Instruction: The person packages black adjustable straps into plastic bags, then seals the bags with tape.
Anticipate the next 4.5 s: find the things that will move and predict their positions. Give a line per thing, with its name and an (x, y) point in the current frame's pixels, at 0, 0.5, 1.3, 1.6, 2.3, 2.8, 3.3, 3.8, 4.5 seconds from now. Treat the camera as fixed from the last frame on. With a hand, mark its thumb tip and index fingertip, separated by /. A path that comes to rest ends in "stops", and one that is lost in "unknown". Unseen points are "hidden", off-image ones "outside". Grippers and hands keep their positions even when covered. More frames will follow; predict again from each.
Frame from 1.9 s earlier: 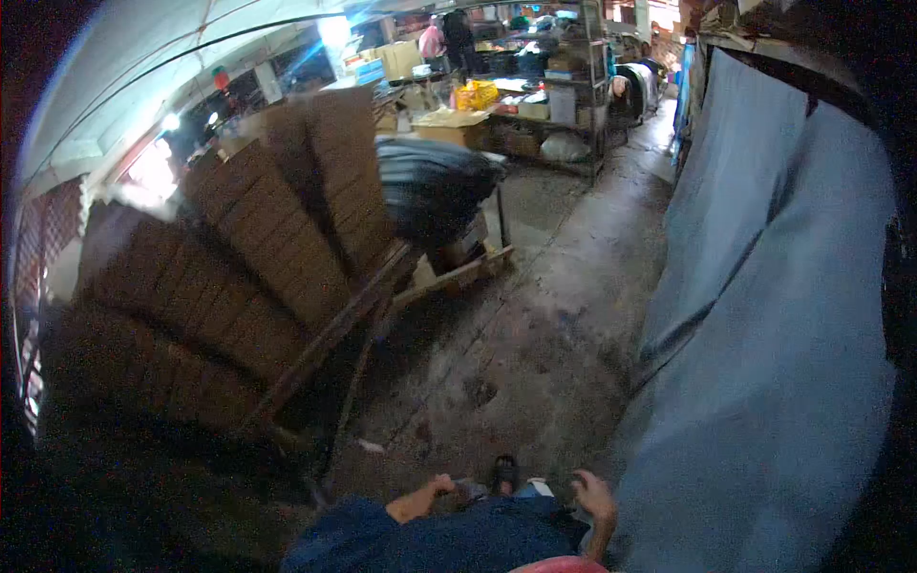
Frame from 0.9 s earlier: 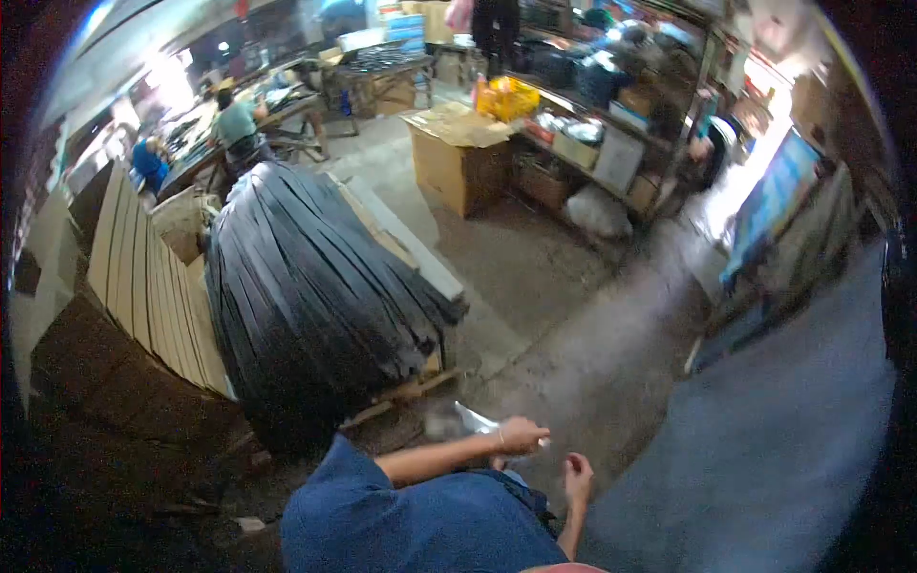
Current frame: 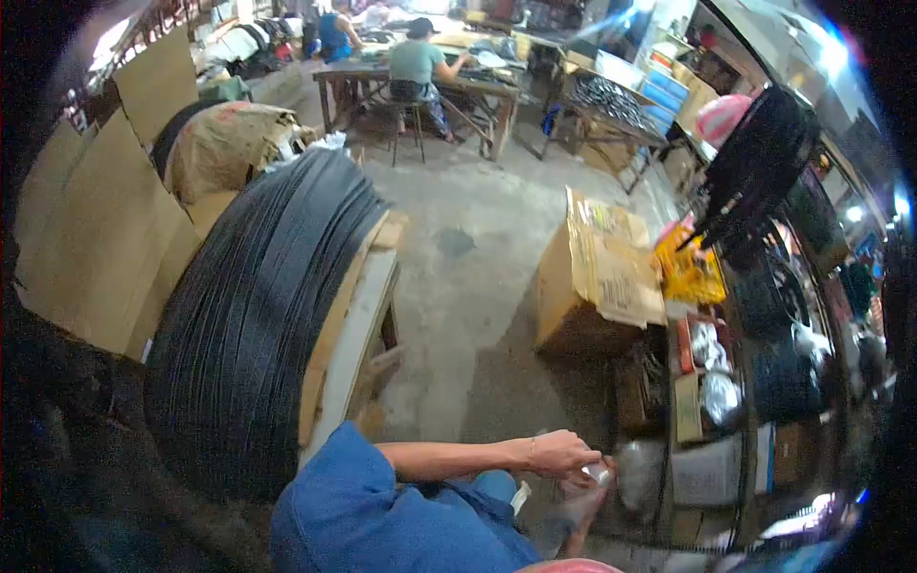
stack of long clear plastic sleeves: (585, 480) (555, 229) (456, 105) (407, 66) (339, 54) (299, 49) (287, 41) (278, 40) (295, 34)
left hand: (574, 470)/(580, 460) (543, 246)/(544, 255) (459, 101)/(463, 104) (406, 63)/(410, 64) (342, 55)/(345, 57) (301, 53)/(304, 55) (280, 53)/(281, 55) (272, 49)/(273, 50) (284, 42)/(284, 43)
right hand: (553, 481)/(578, 463) (556, 205)/(542, 212) (471, 95)/(470, 101) (418, 61)/(416, 67) (337, 49)/(335, 52) (298, 42)/(295, 44) (293, 30)/(292, 31) (286, 30)/(284, 32) (305, 26)/(304, 27)

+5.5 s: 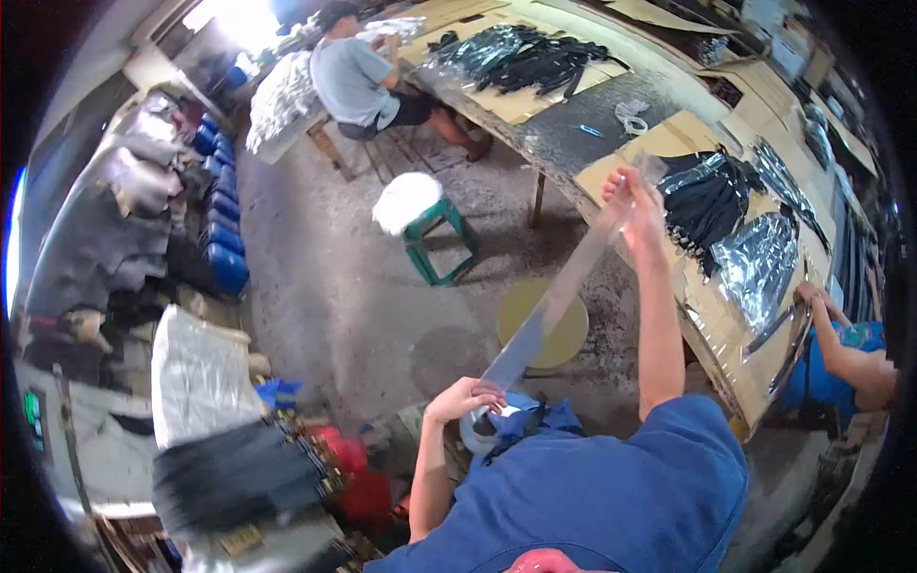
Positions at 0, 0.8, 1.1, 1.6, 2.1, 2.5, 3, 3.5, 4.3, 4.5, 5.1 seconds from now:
stack of long clear plastic sleeves: (553, 298) (529, 135) (556, 103) (569, 93) stops
thin metal rod: hidden (595, 153) (595, 153) (602, 151) (608, 149) (603, 150) (577, 113) (565, 125) (598, 111) (572, 124) (562, 125)
left hand: (495, 399)/(502, 396) (450, 204)/(449, 210) (489, 159)/(489, 165) (531, 125)/(531, 131) (535, 132)/(534, 137) (532, 128)/(531, 133) (531, 131)/(530, 136) stops
right hand: (638, 174)/(620, 173) (614, 69)/(608, 73) (615, 56)/(611, 60) (611, 71)/(615, 78) (591, 147)/(596, 155) (590, 148)/(588, 155) (560, 127)/(560, 129) (585, 139)/(586, 143) (615, 122)/(618, 130) (599, 130)/(601, 136) (583, 131)/(584, 133)

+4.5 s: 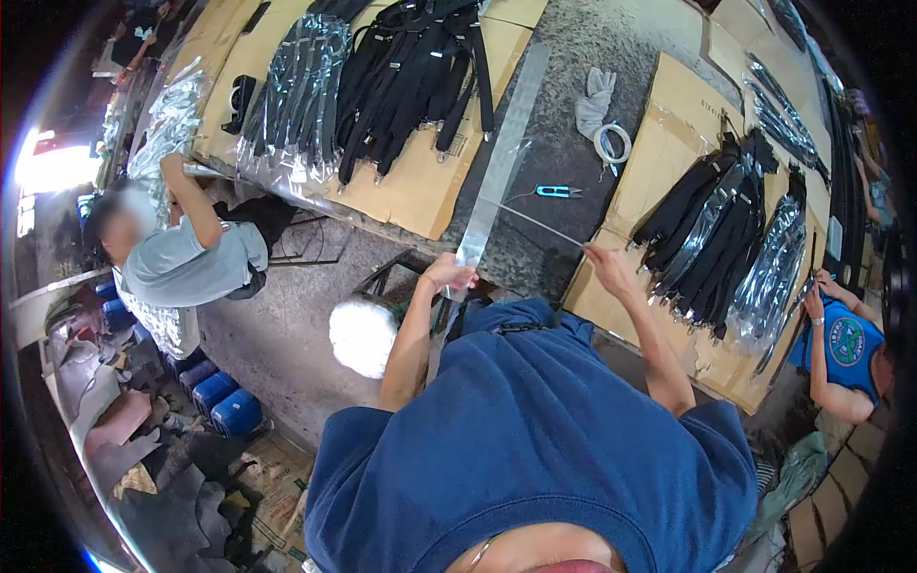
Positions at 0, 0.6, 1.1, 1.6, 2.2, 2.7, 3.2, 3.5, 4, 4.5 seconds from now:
thin metal rod: (533, 221) (511, 210) (495, 211) (502, 214) stops
roll of white tape: (612, 143) (612, 143) (612, 143) (613, 143) (529, 235) stops
left hand: (473, 269)/(474, 269) (473, 270)/(474, 270) (472, 271)/(473, 272) (470, 268)/(468, 271) (491, 247)/(488, 238) (516, 265)/(516, 256) (467, 324)/(465, 329) (485, 315)/(485, 320) (481, 329)/(487, 329) (455, 285)/(453, 281)
right hand: (590, 251)/(590, 250) (556, 234)/(557, 233) (523, 225)/(518, 222) (579, 168)/(586, 154) (545, 260)/(536, 252) (583, 315)/(584, 308) unknown

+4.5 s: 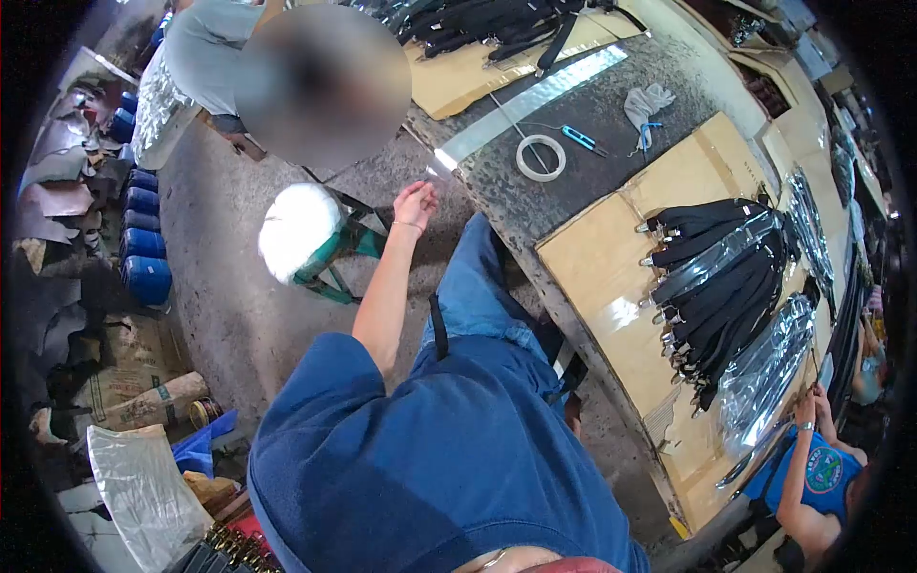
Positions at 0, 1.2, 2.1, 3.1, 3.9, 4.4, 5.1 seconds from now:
single clear plastic sleeve: (436, 175) (379, 65) (601, 319) (639, 345) (649, 320) (590, 326) (663, 356)
left hand: (426, 180)/(426, 182) (304, 59)/(311, 58) (612, 300)/(616, 292) (669, 324)/(666, 324) (686, 221)/(684, 223) (432, 78)/(436, 77) (596, 333)/(608, 305)
right hand: (554, 403)/(557, 399) (575, 399)/(577, 394) (608, 327)/(604, 320) (645, 346)/(641, 347) (613, 389)/(612, 382) (631, 441)/(630, 441) (700, 386)/(697, 387)

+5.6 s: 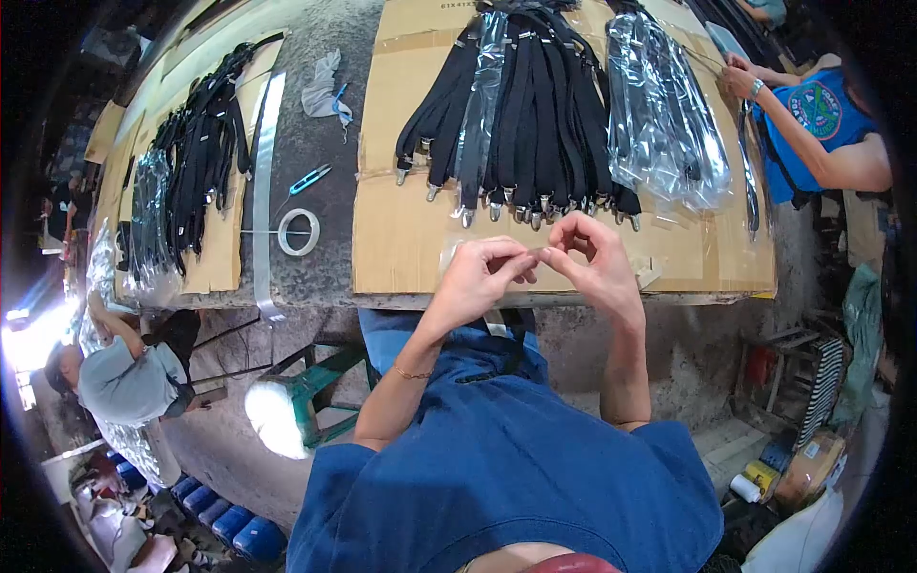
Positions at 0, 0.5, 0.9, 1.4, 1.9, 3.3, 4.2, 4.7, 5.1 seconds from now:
single clear plastic sleeve: (527, 269) (520, 271) (500, 295) (494, 289) (472, 289) (518, 298) (527, 272) (528, 256) (528, 255)
black suspenders with metal clips: (487, 103) (487, 103) (487, 103) (487, 103) (487, 103) (539, 94) (544, 111) stops
left hand: (529, 261)/(534, 259) (521, 255)/(522, 252) (514, 255)/(517, 255) (503, 252)/(503, 256) (481, 247)/(481, 235) (521, 278)/(523, 277) (537, 251)/(538, 252) (532, 238)/(530, 238) (530, 237)/(526, 238)
right hand: (541, 253)/(548, 246) (533, 255)/(542, 231) (519, 266)/(526, 239) (506, 269)/(509, 259) (483, 257)/(488, 243) (570, 111)/(583, 108) (587, 179)/(581, 180) (553, 182)/(557, 187) (553, 178)/(562, 191)

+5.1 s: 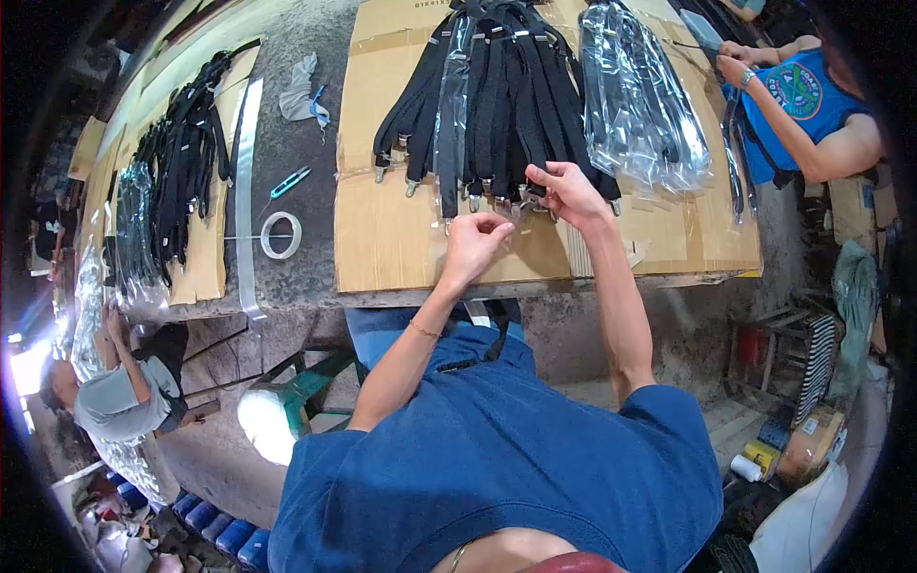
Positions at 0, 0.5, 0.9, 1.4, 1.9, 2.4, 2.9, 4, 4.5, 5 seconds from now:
single clear plastic sleeve: (509, 244) (515, 236) (516, 239) (517, 238) (516, 196) (515, 171) (515, 151) (517, 148) (508, 137) (485, 111)
black suspenders with metal clips: (516, 103) (518, 103) (516, 98) (511, 97) (501, 78) (494, 80) (497, 76) (486, 80) (480, 73) (467, 64)
left hand: (509, 225)/(506, 227) (515, 216)/(513, 212) (528, 196)/(534, 197) (525, 160)/(534, 164) (522, 123)/(531, 126) (501, 72)/(489, 75) (499, 52)/(483, 58) (481, 28)/(471, 41) (476, 17)/(462, 26) (450, 1)/(453, 4)
right hand: (530, 166)/(540, 178) (524, 173)/(530, 183) (524, 167)/(536, 177) (523, 120)/(520, 130) (504, 60)/(494, 73) (506, 53)/(498, 64) (491, 17)/(489, 24) (468, 7)/(469, 11) (478, 3)/(477, 4) outside

